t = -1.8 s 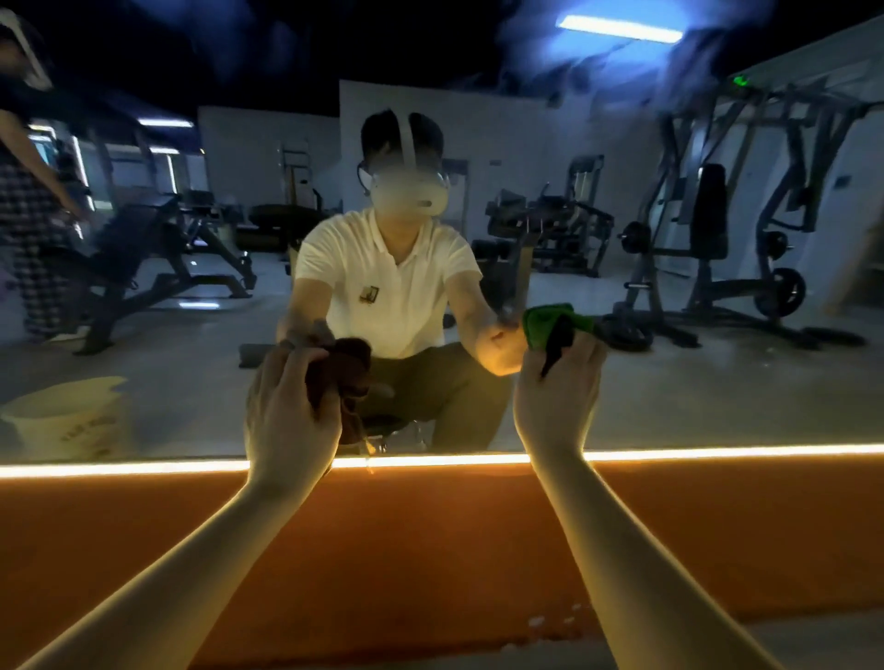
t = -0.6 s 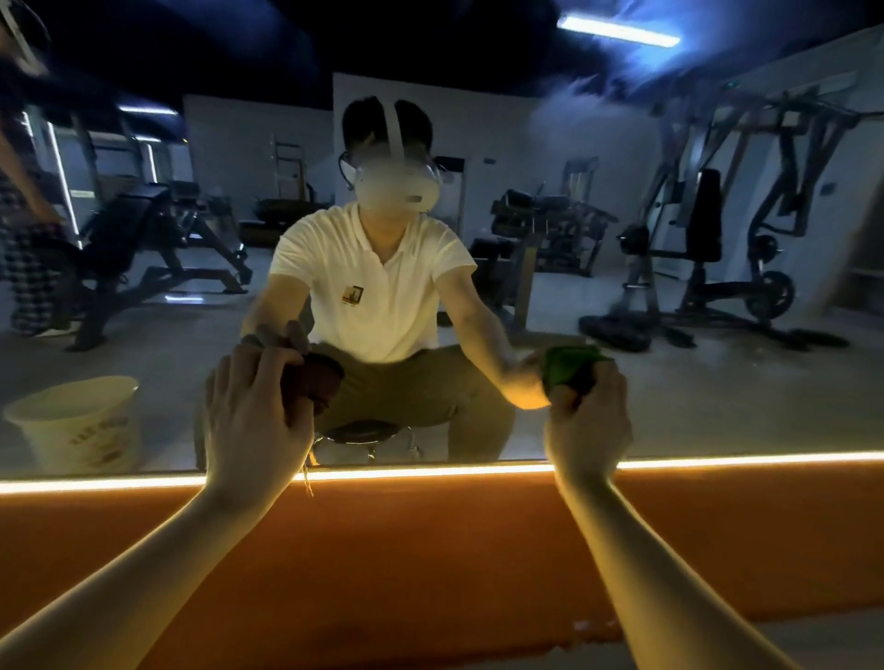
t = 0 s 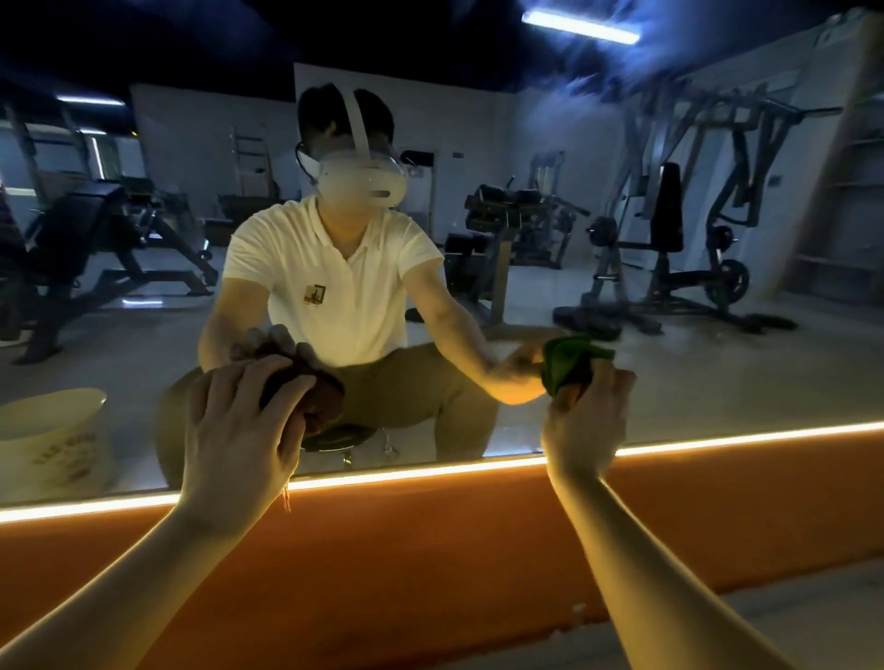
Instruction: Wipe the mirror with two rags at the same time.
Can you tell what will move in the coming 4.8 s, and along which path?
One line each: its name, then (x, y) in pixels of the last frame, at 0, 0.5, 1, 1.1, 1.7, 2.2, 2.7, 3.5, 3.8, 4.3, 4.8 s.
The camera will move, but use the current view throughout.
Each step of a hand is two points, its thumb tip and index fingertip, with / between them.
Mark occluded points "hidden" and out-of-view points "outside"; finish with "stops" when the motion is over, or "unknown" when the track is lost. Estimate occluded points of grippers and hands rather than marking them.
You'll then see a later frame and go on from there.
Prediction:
green rag: (572, 366) (531, 379) (326, 456) (391, 399) (292, 451) (225, 469) (217, 417) (135, 400) (280, 308) (257, 295) (285, 336)
dark brown rag: (304, 397) (316, 406) (278, 411) (277, 409) (95, 388) (28, 383) (34, 385) (40, 384) (39, 382) (44, 390) (0, 384)
left hand: (294, 414)/(294, 379) (306, 421)/(307, 385) (268, 420)/(270, 387) (264, 430)/(276, 388) (74, 394)/(90, 347) (28, 394)/(40, 346) (45, 403)/(53, 354) (41, 396)/(44, 352) (41, 393)/(44, 350) (49, 410)/(57, 365) (5, 403)/(13, 356)
right hand: (576, 387)/(592, 367) (531, 384)/(535, 374) (354, 473)/(341, 457) (394, 410)/(398, 405) (319, 477)/(291, 457) (233, 492)/(223, 470) (225, 448)/(203, 418) (135, 424)/(136, 406) (293, 315)/(302, 305) (254, 311)/(273, 286) (289, 345)/(301, 326)

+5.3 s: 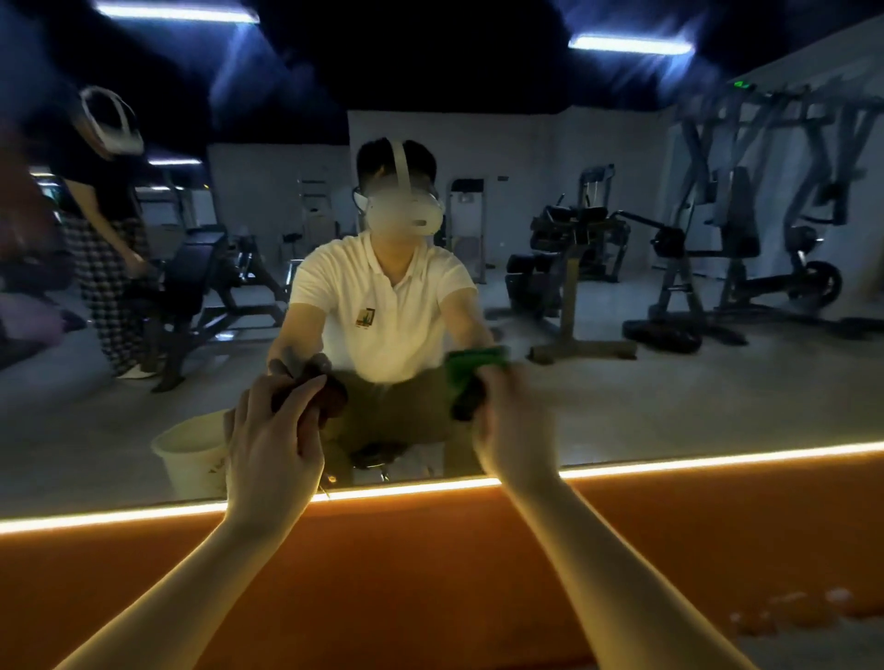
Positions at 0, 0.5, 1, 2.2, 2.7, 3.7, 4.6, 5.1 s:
green rag: (474, 378) (416, 347) (492, 356) (196, 440) (292, 421) (339, 375) (186, 498) (206, 490)
dark brown rag: (309, 401) (227, 403) (190, 392) (129, 424) (142, 418) (148, 421) (102, 420) (108, 423)
left hand: (309, 412)/(311, 382) (223, 421)/(225, 382) (192, 410)/(190, 371) (123, 434)/(122, 397) (144, 441)/(143, 401) (148, 435)/(148, 399) (91, 423)/(89, 385) (98, 420)/(100, 387)
right hand: (476, 387)/(474, 369) (425, 363)/(427, 346) (506, 358)/(515, 332) (192, 467)/(192, 440) (289, 428)/(301, 403) (342, 377)/(354, 363) (200, 518)/(190, 506) (231, 521)/(203, 494)

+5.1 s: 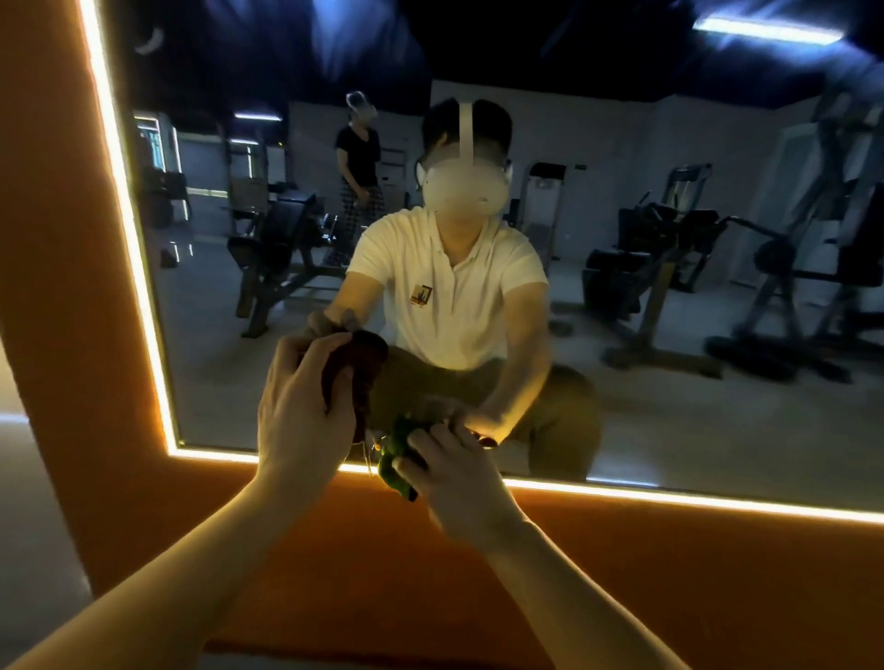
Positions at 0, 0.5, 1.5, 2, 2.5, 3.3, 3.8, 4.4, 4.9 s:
green rag: (403, 455) (456, 425) (363, 378) (318, 413) (254, 432) (287, 398) (243, 410) (228, 347) (232, 168)
dark brown rag: (349, 377) (307, 376) (272, 378) (201, 513) (225, 534) (357, 464) (390, 401) (392, 241) (354, 87)
left hand: (342, 372)/(346, 340) (296, 367)/(295, 335) (257, 350)/(268, 331) (269, 402)/(286, 407) (246, 428)/(247, 426) (268, 394)/(262, 362) (241, 409)/(214, 389) (264, 364)/(234, 325) (277, 185)/(207, 121)
right hand: (424, 490)/(405, 458) (475, 438)/(456, 418) (368, 406)/(367, 387) (322, 401)/(307, 369) (268, 416)/(282, 420) (380, 400)/(363, 373) (414, 344)/(401, 311) (394, 162)/(371, 178) (365, 38)/outside

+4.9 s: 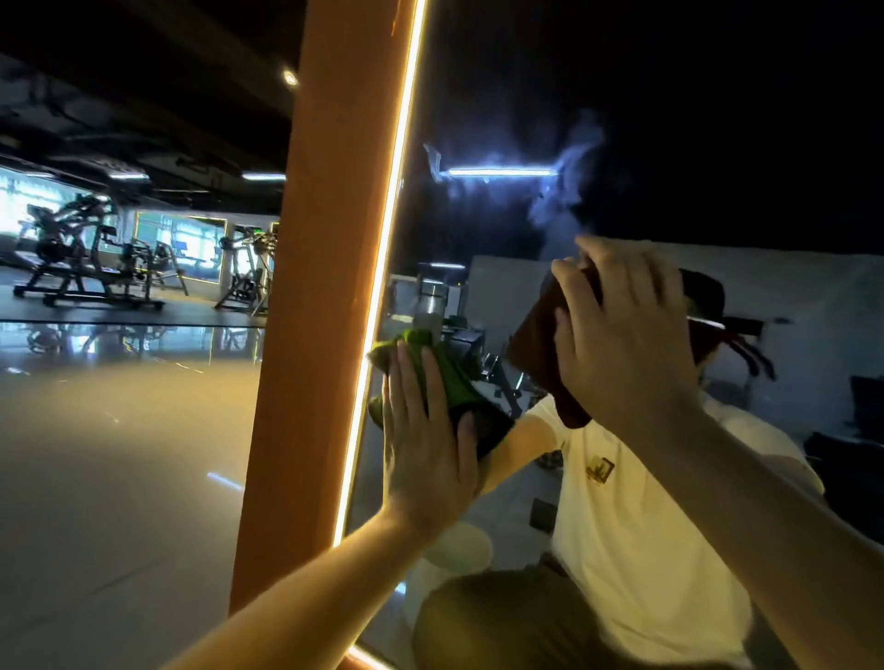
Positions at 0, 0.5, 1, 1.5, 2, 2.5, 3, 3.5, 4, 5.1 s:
green rag: (437, 394) (439, 416) (424, 377) (454, 250) (462, 157) (461, 125) (467, 212) (455, 217) (466, 126) outside
dark brown rag: (555, 345) (546, 356) (541, 358) (572, 320) (618, 201) (616, 204) (616, 197) (608, 166) outside outside
left hand: (469, 410)/(428, 356) (458, 435)/(430, 371) (436, 391)/(413, 332) (470, 250)/(437, 198) (483, 166)/(452, 112) (484, 128)/(456, 76) (479, 226)/(466, 157) (465, 231)/(449, 167) (484, 129)/(449, 84) outside
right hand: (571, 310)/(576, 261) (569, 324)/(554, 275) (565, 324)/(550, 274) (604, 298)/(590, 232) (610, 211)/(655, 142) (629, 234)/(623, 145) (631, 238)/(617, 157) (620, 188)/(610, 112) (638, 14)/outside outside

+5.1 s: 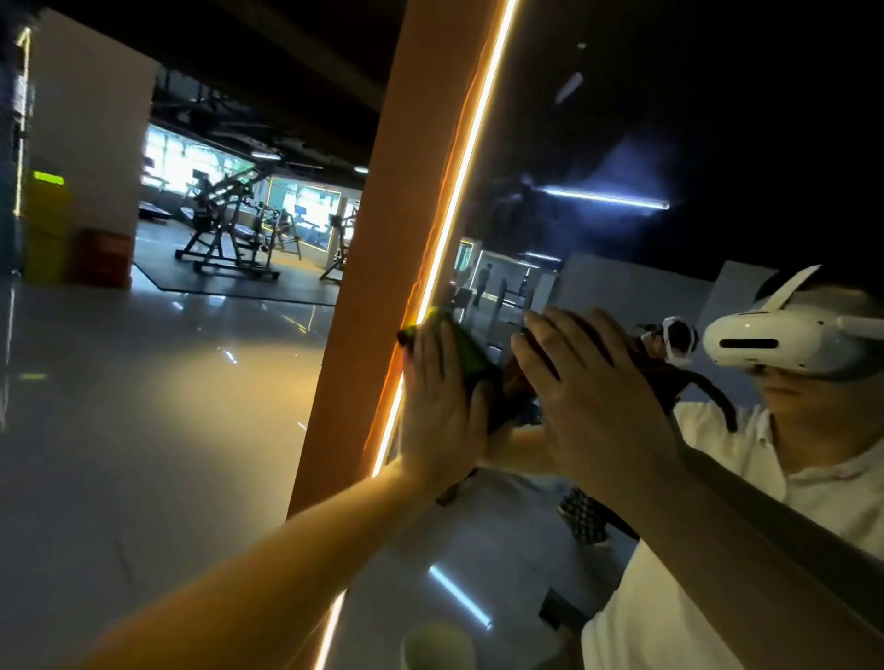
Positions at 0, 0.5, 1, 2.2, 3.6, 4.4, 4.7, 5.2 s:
green rag: (457, 370) (471, 317) (488, 292) (495, 276) (588, 75) (529, 151) (550, 143) (560, 82)
dark brown rag: (573, 355) (564, 301) (593, 244) (618, 232) (674, 147) (666, 147) (663, 155) (641, 170)
left hand: (476, 371)/(444, 327) (491, 326)/(468, 277) (502, 301)/(482, 246) (504, 282)/(482, 230) (609, 76)/(582, 15) (549, 151)/(524, 102) (566, 156)/(544, 93) (585, 67)/(550, 30)
right hand: (545, 399)/(536, 332) (555, 327)/(551, 267) (589, 281)/(590, 208) (612, 272)/(604, 201) (670, 191)/(670, 120) (667, 183)/(684, 100) (672, 187)/(693, 106) (650, 196)/(664, 128)

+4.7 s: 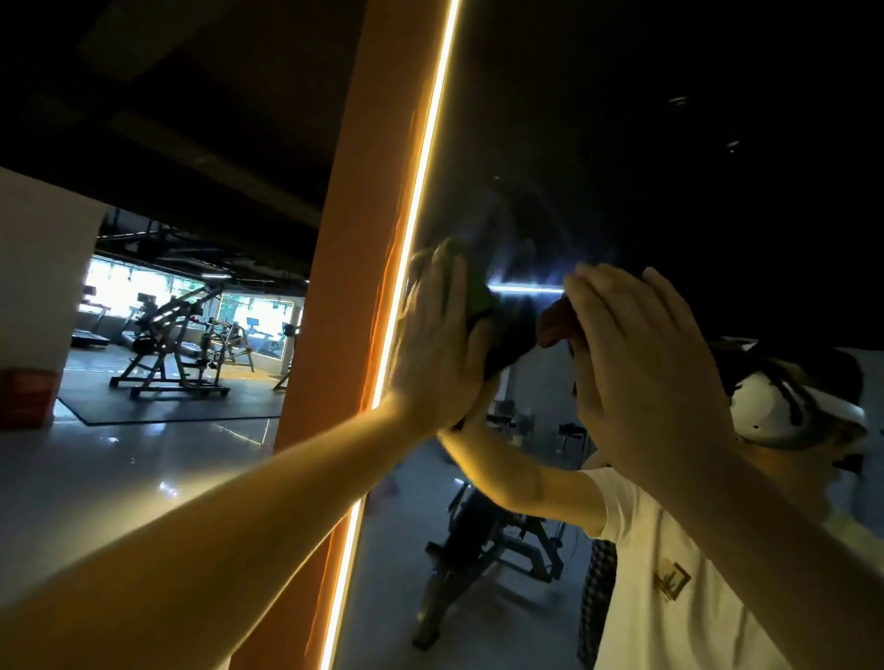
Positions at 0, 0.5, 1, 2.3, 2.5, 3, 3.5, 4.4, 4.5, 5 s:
green rag: (467, 307) (468, 252) (403, 478) (381, 539) (376, 552) (379, 589) outside outside outside outside
dark brown rag: (568, 323) (551, 337) (546, 384) (508, 482) (502, 505) (524, 526) outside outside outside outside
left hand: (483, 319)/(455, 263) (486, 245)/(453, 210) (405, 487)/(403, 427) (369, 538)/(372, 518) (375, 544)/(365, 540) (361, 573)/(360, 576) outside outside outside outside
right hand: (582, 351)/(583, 283) (563, 362)/(563, 300) (553, 402)/(547, 340) (500, 504)/(492, 433) (493, 539)/(494, 452) (514, 563)/(516, 489) (450, 652)/(444, 640) outside outside outside

